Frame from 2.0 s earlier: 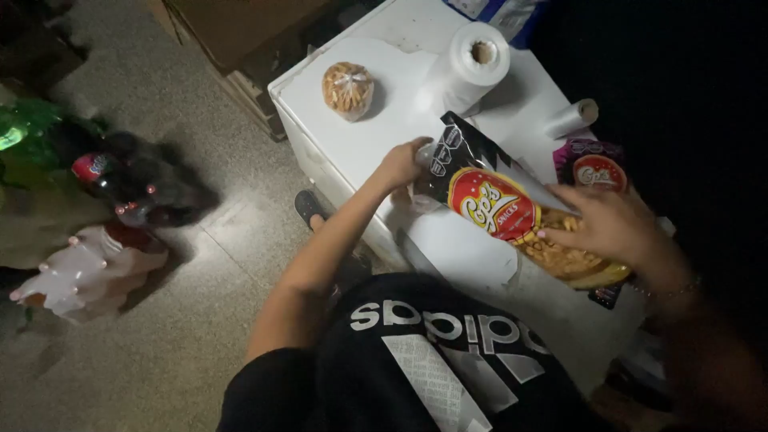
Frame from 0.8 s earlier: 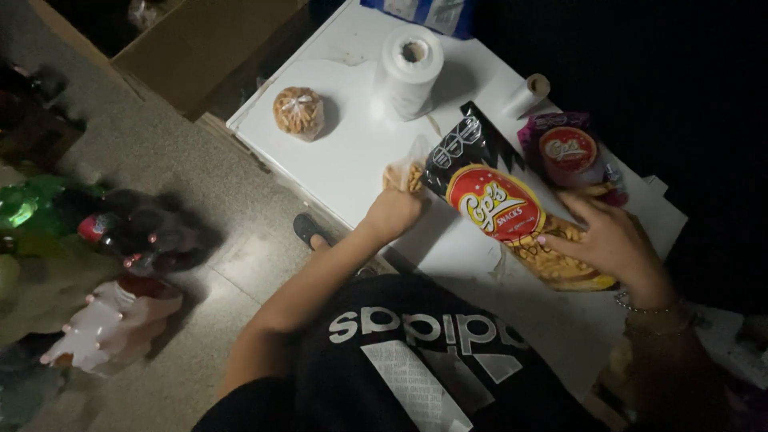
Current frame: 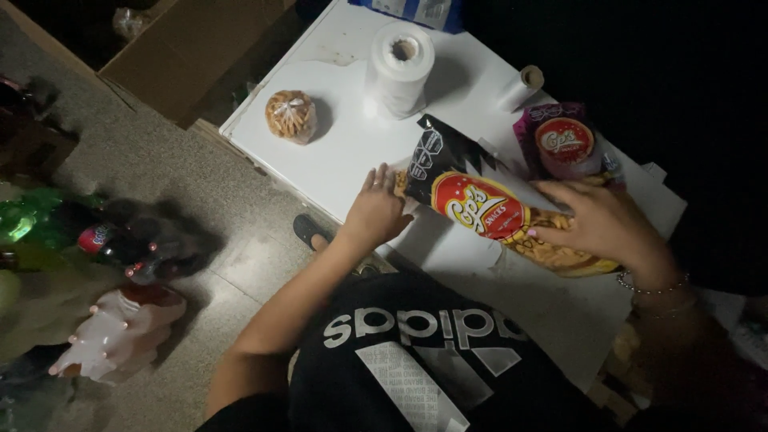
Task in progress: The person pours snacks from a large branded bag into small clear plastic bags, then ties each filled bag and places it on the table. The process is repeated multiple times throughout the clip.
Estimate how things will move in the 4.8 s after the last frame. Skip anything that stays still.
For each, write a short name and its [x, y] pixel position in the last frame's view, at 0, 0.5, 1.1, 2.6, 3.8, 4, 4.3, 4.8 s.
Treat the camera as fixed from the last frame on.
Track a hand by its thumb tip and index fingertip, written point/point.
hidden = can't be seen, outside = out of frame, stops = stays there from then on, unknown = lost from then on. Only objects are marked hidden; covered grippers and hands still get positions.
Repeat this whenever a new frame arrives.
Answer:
large black Cop's snack bag: [498, 210] [516, 203] [521, 205] [499, 184] [523, 162] [518, 162] [511, 165] [518, 148]
left hand: [417, 217]/[407, 178] [426, 212]/[430, 214] [399, 211]/[404, 200] [485, 212]/[497, 151] [487, 168]/[522, 121] [484, 179]/[510, 111] [392, 195]/[377, 118] [438, 174]/[433, 148]
right hand: [536, 234]/[540, 183] [548, 226]/[558, 173] [553, 223]/[557, 173] [507, 210]/[518, 150] [529, 199]/[534, 165] [537, 193]/[531, 158] [532, 196]/[528, 170] [546, 174]/[530, 153]

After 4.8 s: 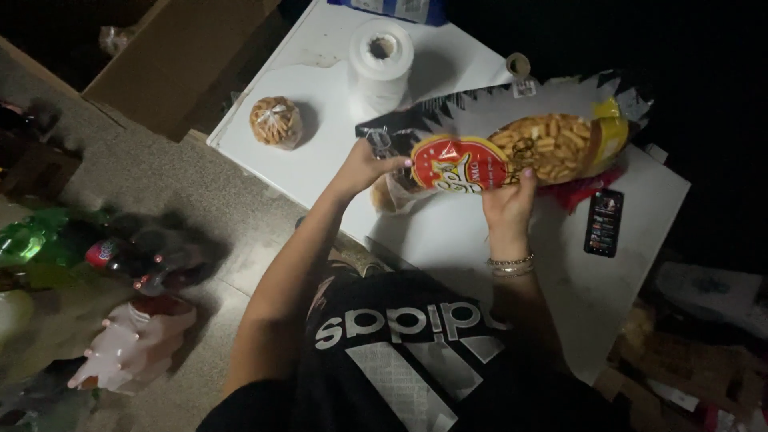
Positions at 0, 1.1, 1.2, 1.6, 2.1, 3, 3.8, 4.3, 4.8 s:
large black Cop's snack bag: [504, 138] [516, 127] [518, 125] [516, 127] [517, 125] [503, 130] [501, 130] [509, 127] [509, 125]
left hand: [422, 170]/[417, 144] [445, 178]/[440, 136] [445, 170]/[440, 127] [440, 174]/[431, 143] [456, 165]/[443, 133] [437, 163]/[419, 117] [430, 174]/[419, 140] [439, 189]/[439, 150] [445, 185]/[442, 140]
right hand: [535, 163]/[519, 141] [541, 153]/[523, 129] [545, 153]/[529, 128] [543, 148]/[525, 128] [543, 148]/[524, 127] [538, 142]/[518, 129] [536, 147]/[516, 131] [544, 146]/[523, 128] [545, 146]/[526, 126]

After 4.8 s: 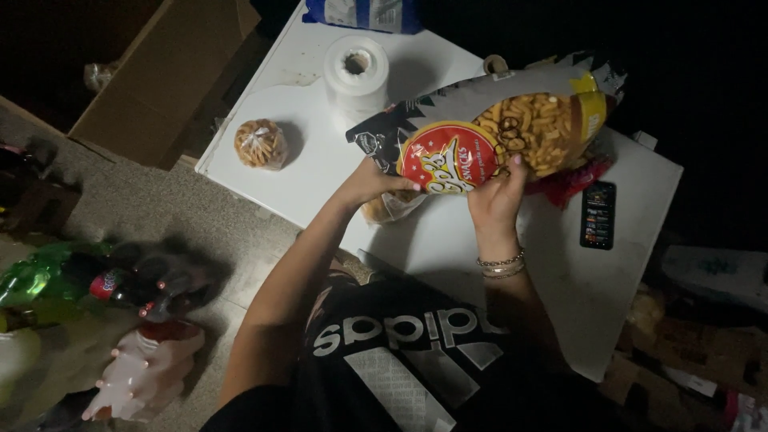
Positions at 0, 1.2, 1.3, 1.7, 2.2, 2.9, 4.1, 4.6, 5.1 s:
large black Cop's snack bag: [486, 130] [489, 128] [488, 128] [485, 133] [492, 129] [495, 124] [409, 35] [407, 52] [407, 52]
small clear plastic snack bag: [386, 208] [386, 208] [386, 208] [386, 208] [386, 208] [386, 208] [386, 208] [400, 183] [379, 201]
left hand: [428, 194]/[422, 150] [429, 199]/[428, 160] [422, 202]/[422, 165] [415, 193]/[411, 150] [426, 186]/[420, 143] [466, 140]/[436, 116] outside [380, 185]/[370, 189] [343, 196]/[335, 202]
right hand: [522, 149]/[503, 129] [524, 146]/[508, 132] [523, 146]/[505, 131] [519, 149]/[503, 135] [534, 144]/[517, 131] [554, 132]/[531, 125] [463, 132]/[445, 139] [418, 176]/[424, 169] [403, 189]/[409, 189]

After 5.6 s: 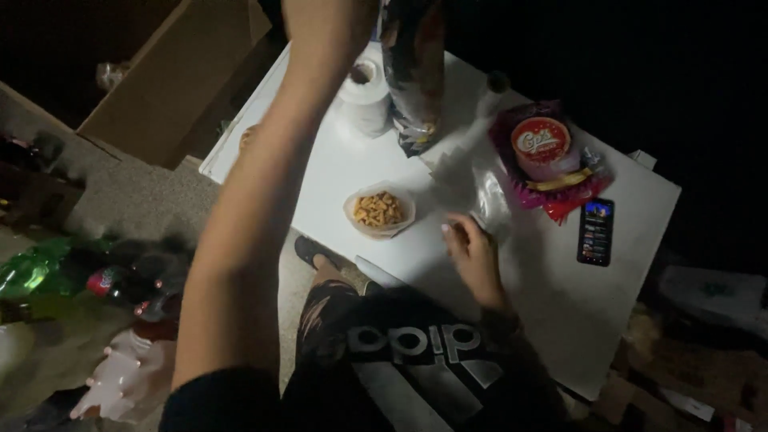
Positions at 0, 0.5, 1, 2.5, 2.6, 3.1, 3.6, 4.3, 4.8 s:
large black Cop's snack bag: [415, 72] [446, 93] [480, 177] [499, 213] [498, 213] [501, 209] [505, 210] [500, 212] [508, 212]
left hand: [374, 43]/[361, 50] [484, 38]/[474, 26] [429, 127]/[424, 110] [378, 193]/[355, 181] [377, 193]/[362, 173] [377, 192]/[342, 183] [380, 193]/[350, 184] [380, 191]/[360, 184] [382, 192]/[359, 187]
right hand: [446, 229]/[445, 221] [470, 209]/[453, 203] [553, 230]/[538, 199] [610, 255]/[601, 204] [606, 257]/[598, 202] [612, 248]/[602, 203] [621, 240]/[609, 204] [615, 245]/[615, 203] [613, 247]/[585, 200]

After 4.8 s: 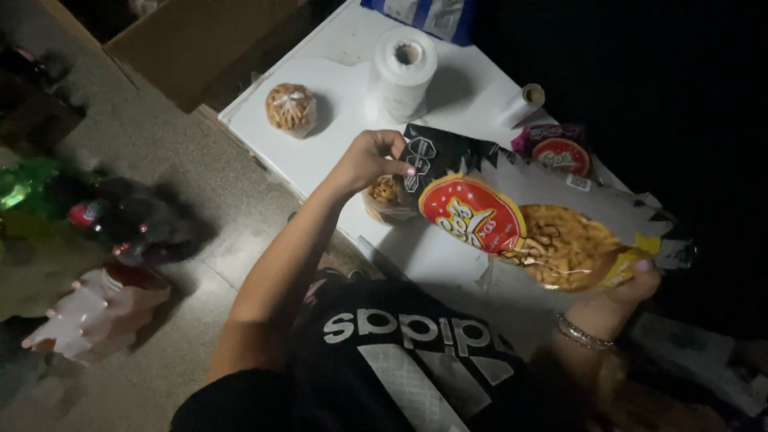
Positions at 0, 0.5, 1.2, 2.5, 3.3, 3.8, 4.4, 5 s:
large black Cop's snack bag: [528, 216] [498, 202] [503, 246] [491, 223] [489, 217] [493, 217] [492, 215] [520, 230]
left hand: [413, 168]/[393, 157] [468, 153]/[458, 131] [573, 255]/[586, 240] [430, 230]/[441, 227] [420, 204]/[442, 206] [410, 195]/[445, 202] [430, 213]/[446, 211] [465, 247]/[472, 204]
right hand: [635, 264]/[614, 216] [594, 252]/[574, 230] [505, 267]/[505, 238] [520, 226]/[544, 193] [521, 220]/[539, 184] [524, 219]/[548, 180] [528, 227]/[548, 191] [556, 251]/[568, 226]

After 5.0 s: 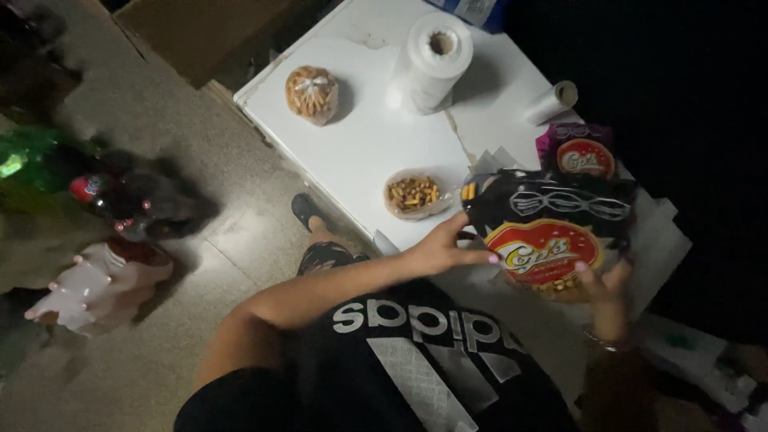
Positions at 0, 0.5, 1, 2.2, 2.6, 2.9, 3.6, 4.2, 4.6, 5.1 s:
large black Cop's snack bag: [546, 240] [581, 136] [465, 84] stops
small clear plastic snack bag: [415, 194] [415, 194] [415, 194] [421, 217] [413, 217] [398, 223] [417, 242] [406, 215] stops
left hand: [494, 259]/[502, 214] [541, 148]/[553, 85] [446, 97]/[433, 45] [397, 220]/[397, 220] [388, 228]/[389, 219] [378, 237]/[376, 228] [413, 217]/[414, 227] [410, 208]/[413, 197] [403, 210]/[406, 200] [410, 206]/[414, 203]
right hand: [577, 260]/[590, 235] [604, 168]/[606, 143] [495, 106]/[502, 94] [465, 228]/[463, 217] [454, 230]/[454, 227] [424, 239]/[434, 245] [418, 220]/[416, 217] [424, 198]/[422, 184] [415, 221]/[415, 177] [419, 206]/[417, 202]

